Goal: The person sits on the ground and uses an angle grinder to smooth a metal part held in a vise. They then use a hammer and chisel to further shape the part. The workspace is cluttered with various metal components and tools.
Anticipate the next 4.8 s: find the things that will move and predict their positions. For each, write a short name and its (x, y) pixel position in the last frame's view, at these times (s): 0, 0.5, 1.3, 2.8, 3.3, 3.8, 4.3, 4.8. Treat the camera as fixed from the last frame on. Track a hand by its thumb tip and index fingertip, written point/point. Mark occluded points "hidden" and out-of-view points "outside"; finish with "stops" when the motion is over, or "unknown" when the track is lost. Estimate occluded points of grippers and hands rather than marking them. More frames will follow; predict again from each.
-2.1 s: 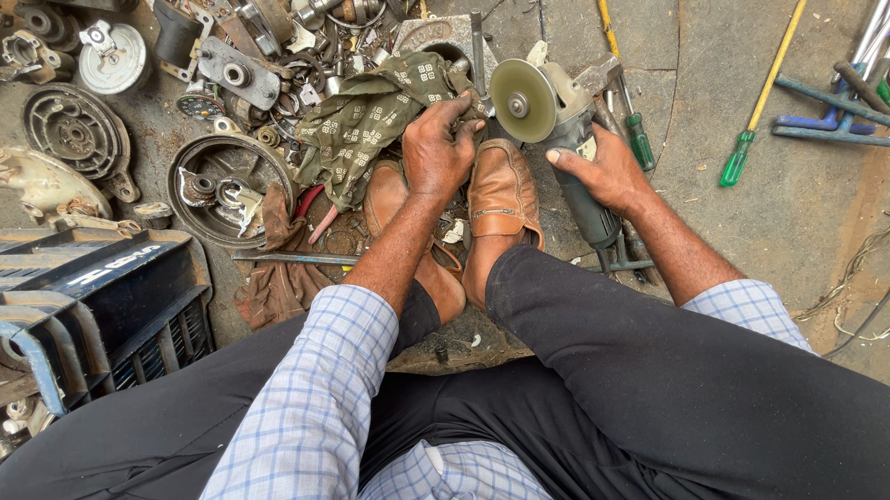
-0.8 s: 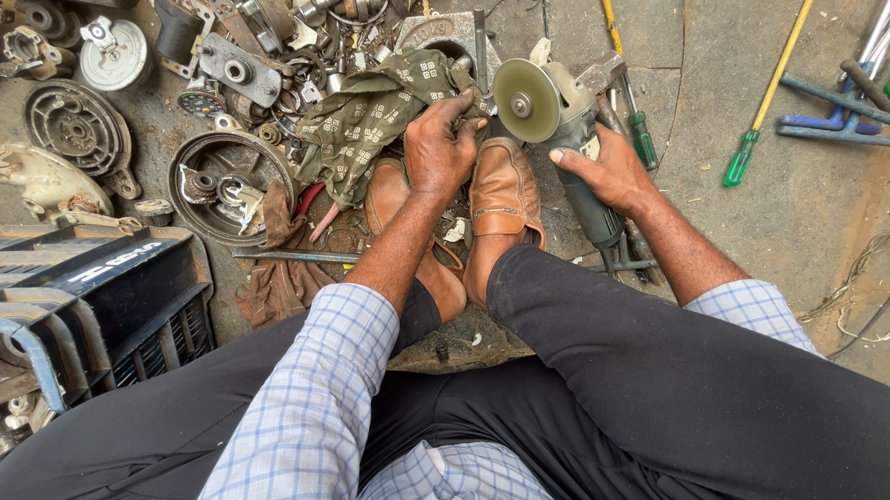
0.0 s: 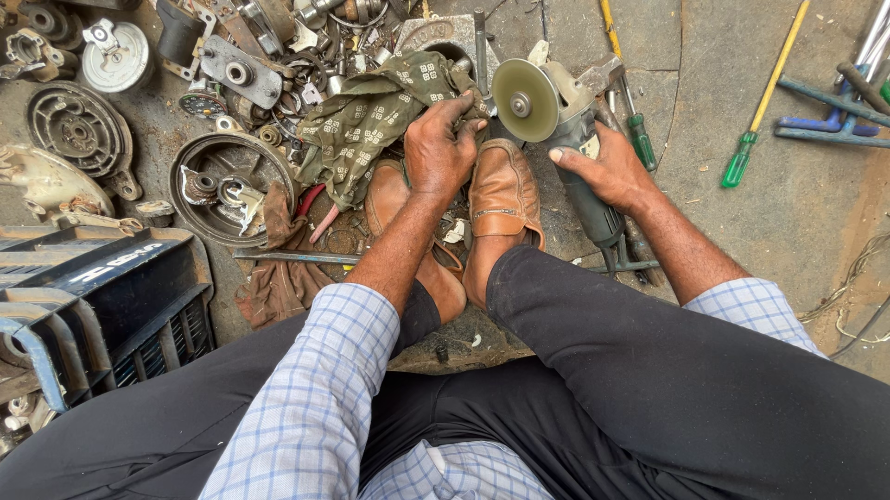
angle grinder: (569, 146) (570, 146) (570, 146) (636, 147) (628, 153) (611, 151) stops
green patterned cloth: (367, 119) (367, 122) (365, 118) (361, 133) (374, 142) (366, 140) (376, 132) (381, 119)
left hand: (479, 118)/(471, 95) (477, 119)/(470, 97) (481, 121)/(470, 98) (481, 132)/(465, 117) (482, 119)/(467, 109) (479, 121)/(463, 96) (474, 121)/(475, 103) (477, 154)/(488, 106)
right hand: (555, 157)/(571, 136) (555, 156)/(571, 135) (554, 156)/(571, 136) (639, 159)/(623, 161) (631, 160)/(619, 164) (613, 159)/(611, 161) (608, 160)/(606, 164) (607, 164)/(606, 164)

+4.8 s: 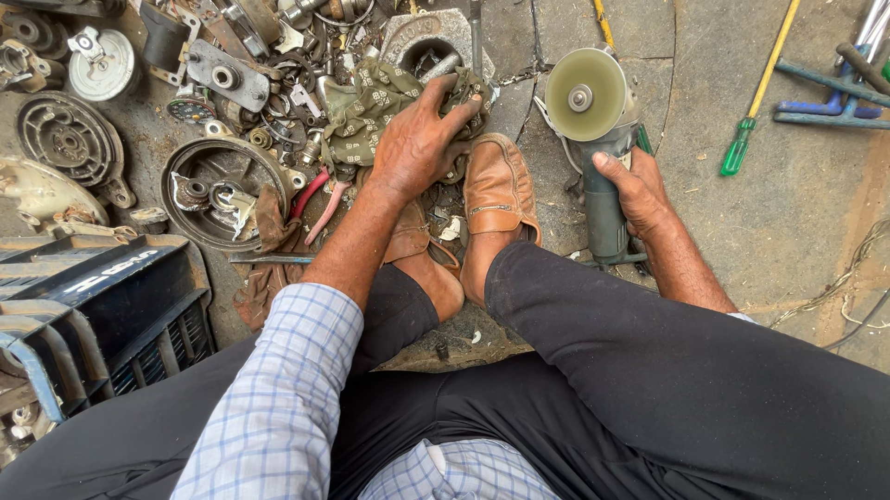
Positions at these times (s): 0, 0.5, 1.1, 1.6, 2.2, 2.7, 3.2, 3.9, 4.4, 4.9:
angle grinder: (599, 149) (591, 139) (568, 131) (568, 131) (563, 130) (558, 129) stops
left hand: (467, 152)/(475, 103) (470, 116)/(466, 104) (465, 110)/(461, 100) (457, 112)/(455, 101) (469, 112)/(456, 107) stops
right hand: (598, 158)/(598, 157) (588, 145)/(593, 137) (556, 142)/(569, 122) (552, 141)/(573, 109) (549, 143)/(572, 115) (543, 144)/(566, 116) (541, 145)/(575, 113) (539, 148)/(568, 116) (538, 148)/(574, 114) (541, 148)/(567, 120)

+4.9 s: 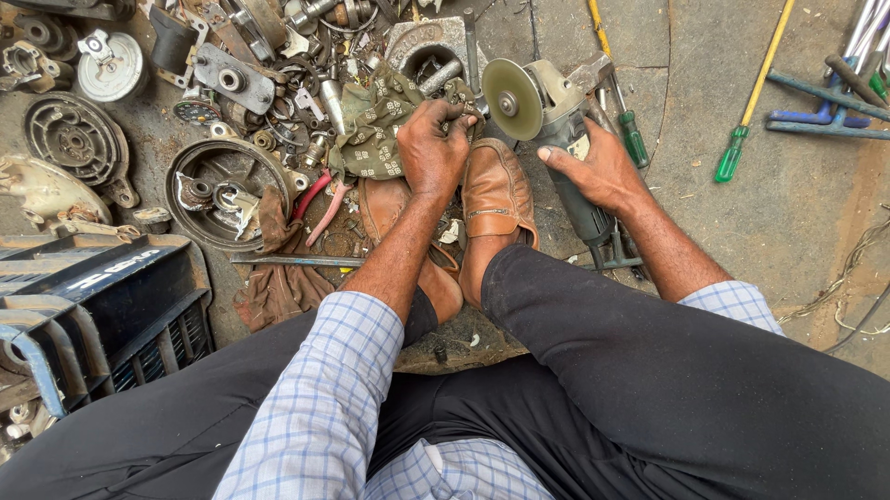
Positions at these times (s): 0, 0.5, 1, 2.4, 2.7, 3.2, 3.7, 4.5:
angle grinder: (558, 140) (558, 141) (558, 138) (596, 141) (593, 145) (574, 145) stops
left hand: (470, 117)/(461, 115) (471, 118)/(457, 120) (470, 115)/(456, 118) (487, 126)/(469, 78) (484, 130)/(466, 86) (489, 129)/(468, 96) (490, 128)/(469, 93) (484, 123)/(462, 80)
right hand: (543, 155)/(570, 128) (542, 155)/(569, 128) (545, 154)/(567, 128) (588, 146)/(595, 144) (586, 147)/(591, 141) (560, 158)/(582, 135) (560, 163)/(581, 142) (566, 162)/(587, 142)

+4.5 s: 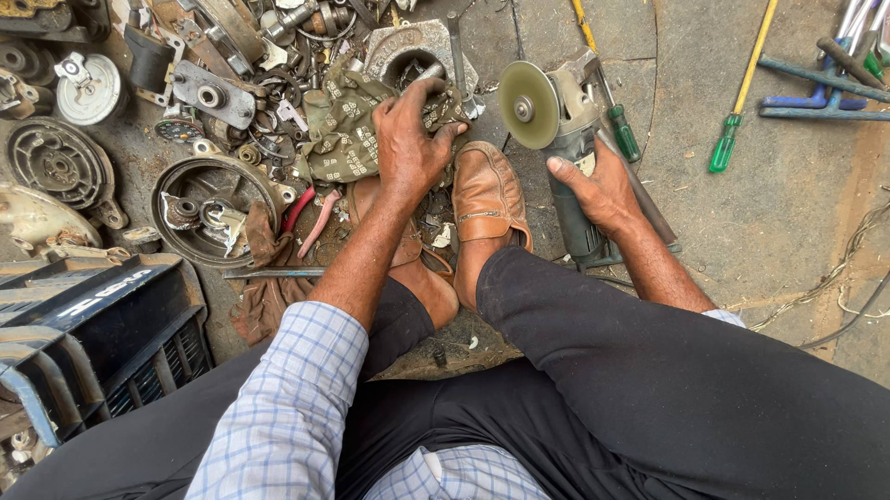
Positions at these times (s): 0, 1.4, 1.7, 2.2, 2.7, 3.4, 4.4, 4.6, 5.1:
angle grinder: (566, 150) (546, 143) stops
right hand: (553, 164)/(575, 141) (531, 157)/(576, 122) (535, 161)/(566, 129) (535, 163)/(571, 133) (528, 159)/(570, 123) (530, 159)/(559, 129) (529, 159)/(564, 126) (532, 160)/(566, 129) (535, 164)/(563, 136)

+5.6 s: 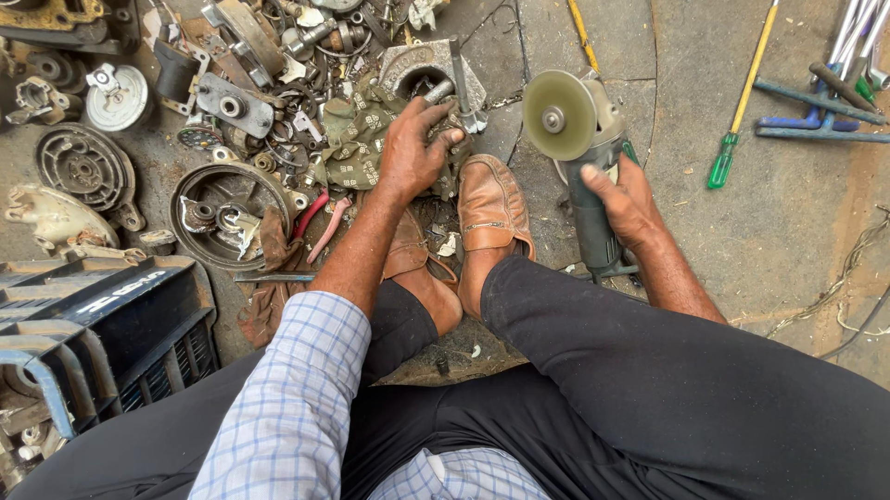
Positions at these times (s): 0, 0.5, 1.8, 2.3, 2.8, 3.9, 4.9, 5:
angle grinder: (584, 160) (557, 156) (536, 163) (539, 161) (555, 161) (542, 154) stops
small metal workpiece: (451, 131) (454, 126) (457, 126) (457, 125) (465, 125) (466, 120) stops
left hand: (461, 134)/(451, 101) (457, 127)/(445, 106) (458, 126)/(443, 111) (459, 126)/(443, 111) (477, 137)/(453, 97) (475, 123)/(448, 103) stops
right hand: (587, 172)/(593, 155) (546, 176)/(560, 154) (524, 184)/(564, 157) (528, 184)/(571, 156) (542, 182)/(562, 158) (527, 173)/(563, 144) stops

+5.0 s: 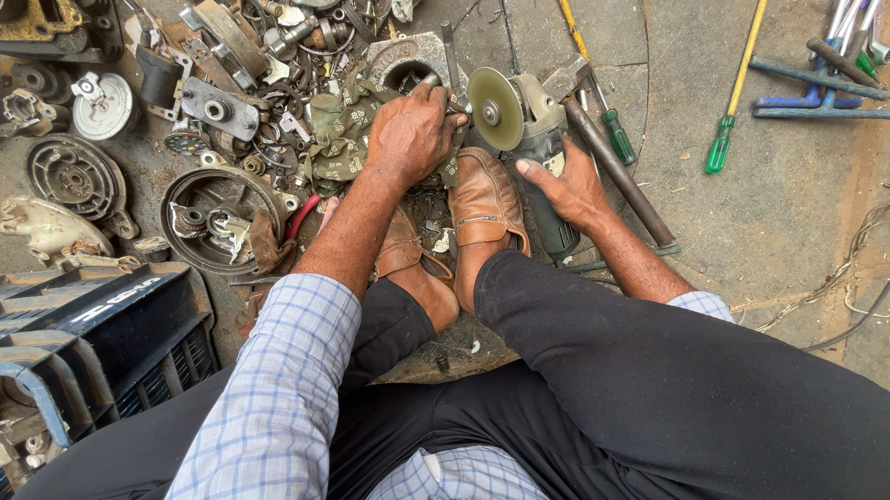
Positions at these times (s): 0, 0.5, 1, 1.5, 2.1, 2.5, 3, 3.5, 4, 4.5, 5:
angle grinder: (537, 146) (536, 146) (536, 144) (536, 145) (536, 146) (536, 144) (537, 144) (539, 149) (638, 144) (739, 150) (806, 187)
small metal workpiece: (458, 111) (459, 115) (457, 113) (457, 113) (457, 114) (456, 112) (457, 114) (455, 124) (441, 140) (431, 145) (433, 148)
left hand: (465, 119)/(437, 100) (465, 121)/(436, 102) (464, 123)/(434, 110) (465, 122)/(436, 107) (466, 121)/(435, 110) (464, 121)/(436, 107) (466, 122)/(439, 106) (461, 127)/(440, 107) (447, 127)/(441, 93) (428, 122)/(425, 106) (419, 153)/(405, 112)
right hand: (523, 169)/(555, 140) (520, 165)/(556, 136) (521, 167)/(551, 137) (522, 167)/(551, 138) (522, 168)/(549, 142) (524, 170)/(550, 143) (522, 167)/(544, 143) (526, 161)/(553, 128) (684, 135)/(641, 148) (729, 167)/(729, 157) (809, 191)/(779, 186)

